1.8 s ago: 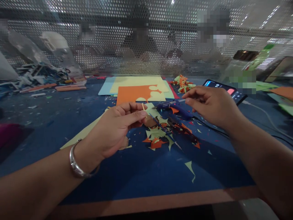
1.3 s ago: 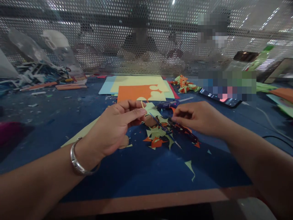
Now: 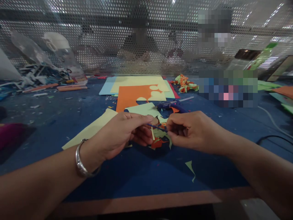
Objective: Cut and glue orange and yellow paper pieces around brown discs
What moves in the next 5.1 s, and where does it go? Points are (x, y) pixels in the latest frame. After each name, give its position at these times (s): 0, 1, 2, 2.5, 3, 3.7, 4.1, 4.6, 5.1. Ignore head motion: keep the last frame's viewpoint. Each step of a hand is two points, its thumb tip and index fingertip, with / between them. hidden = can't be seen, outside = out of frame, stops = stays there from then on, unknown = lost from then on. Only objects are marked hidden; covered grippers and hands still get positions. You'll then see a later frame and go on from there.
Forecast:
thin blue paintbrush: (165, 130) (165, 134) (164, 135) (163, 137) stops
small yellow paper strip: (152, 133) (152, 139) (153, 142) (153, 141) (154, 145) (153, 141) (153, 141) (154, 140) hidden
left hand: (156, 119)/(154, 132) (159, 131)/(155, 134) (159, 136)/(159, 128) (162, 124)/(158, 124) (166, 134)/(165, 124) (161, 133)/(163, 132) (160, 141)/(162, 139) (161, 132)/(161, 130) (159, 140)/(160, 133)
right hand: (172, 136)/(173, 137) (170, 139)/(171, 140) (169, 138)/(170, 143) (170, 140)/(172, 145) (171, 140)/(171, 146) (168, 140)/(169, 142) (168, 143)/(168, 145) (169, 141)/(171, 144) (167, 141)/(169, 142)

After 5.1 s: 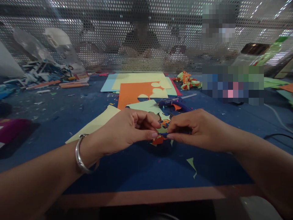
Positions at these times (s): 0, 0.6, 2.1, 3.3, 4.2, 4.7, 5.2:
thin blue paintbrush: (165, 134) (164, 135) (163, 125) (171, 118) (213, 80) (216, 85) (216, 92)
small yellow paper strip: hidden hidden (153, 124) (148, 111) (150, 112) (151, 112) (152, 113)
left hand: (161, 137)/(162, 130) (162, 133)/(160, 128) (156, 129)/(154, 116) (153, 110)/(147, 109) (156, 111)/(153, 111) (156, 112)/(153, 111) (159, 114)/(155, 113)
right hand: (169, 137)/(171, 139) (169, 136)/(171, 140) (168, 129)/(172, 134) (172, 122)/(178, 129) (188, 102)/(186, 102) (185, 109)/(181, 107) unknown

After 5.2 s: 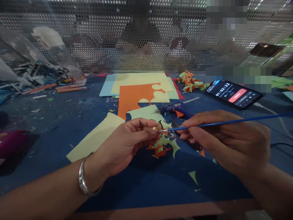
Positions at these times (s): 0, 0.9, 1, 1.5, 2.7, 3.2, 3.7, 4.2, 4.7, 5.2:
thin blue paintbrush: (229, 131) (228, 154) (228, 154) (222, 162) (228, 157) (179, 145) (193, 162) stops
small yellow paper strip: (155, 129) (157, 131) (157, 131) (156, 128) (151, 123) (155, 127) (161, 134) stops
left hand: (161, 131)/(158, 128) (161, 134)/(160, 133) (161, 133)/(160, 132) (160, 130)/(157, 129) (153, 122)/(147, 119) (158, 127)/(153, 126) (164, 134)/(157, 129) (165, 133)/(157, 129) (164, 132)/(157, 127) (165, 135)/(157, 129)

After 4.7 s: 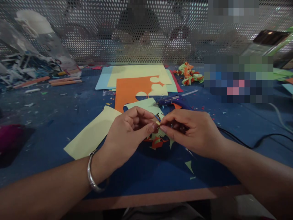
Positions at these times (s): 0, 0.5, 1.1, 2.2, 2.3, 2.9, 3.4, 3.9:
small yellow paper strip: (158, 123) (159, 125) (160, 125) (166, 135) (166, 136) hidden hidden hidden
stack of orange and green paper petals: (157, 143) (157, 143) (157, 143) (158, 146) (157, 147) (160, 136) (158, 132) (158, 136)
left hand: (160, 124)/(153, 119) (162, 126)/(154, 121) (159, 125)/(154, 119) (160, 149)/(160, 144) (160, 152)/(161, 148) (158, 135)/(154, 137) (157, 134)/(150, 132) (160, 140)/(160, 134)
right hand: (164, 128)/(162, 129) (164, 128)/(162, 130) (165, 128)/(163, 129) (170, 137)/(171, 140) (170, 139)/(171, 143) (169, 138)/(170, 141) (163, 139)/(162, 135) (162, 142)/(162, 139)

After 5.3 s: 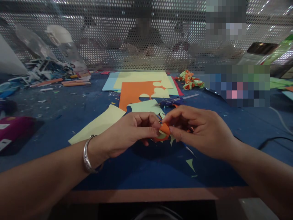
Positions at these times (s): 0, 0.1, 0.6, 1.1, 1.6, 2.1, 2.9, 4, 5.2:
stack of orange and green paper petals: (163, 131) (164, 131) (160, 128) (163, 121) (163, 119) (162, 119) (163, 119) (162, 122) (160, 128)
left hand: (163, 133)/(160, 130) (164, 132)/(160, 130) (159, 127)/(161, 130) (158, 118)/(155, 116) (157, 123)/(155, 120) (157, 124)/(156, 119) (160, 123)/(157, 119) (159, 123)/(159, 130) (159, 127)/(159, 113)
right hand: (168, 130)/(165, 126) (169, 128)/(167, 122) (172, 129)/(164, 127) (172, 122)/(169, 123) (172, 122)/(169, 124) (171, 122)/(168, 124) (171, 123)/(167, 124) (170, 125)/(164, 126) (167, 132)/(164, 133)

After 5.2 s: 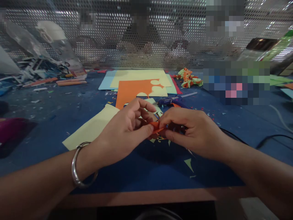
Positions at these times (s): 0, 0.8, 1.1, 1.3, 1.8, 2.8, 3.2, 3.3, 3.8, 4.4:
blue hot glue gun: (174, 101) (174, 101) (174, 101) (174, 101) (174, 101) (174, 102) (175, 99) (174, 97) (177, 93) (177, 94)
stack of orange and green paper petals: (157, 128) (155, 121) (158, 121) (161, 120) (162, 128) (150, 123) (150, 124) (149, 124) (144, 119) (145, 120)
left hand: (156, 127)/(155, 113) (150, 125)/(156, 118) (156, 130)/(159, 114) (160, 129)/(155, 110) (155, 134)/(168, 123) (143, 123)/(146, 122) (144, 128)/(142, 126) (144, 127)/(142, 126) (138, 122)/(139, 120) (139, 122)/(139, 120)
right hand: (164, 132)/(161, 133) (159, 129)/(161, 127) (161, 128)/(163, 131) (163, 126)/(165, 130) (167, 130)/(166, 133) (174, 109)/(181, 102) (178, 105)/(184, 98) (180, 104)/(186, 96) (185, 104)/(189, 94) (186, 105)/(188, 97)

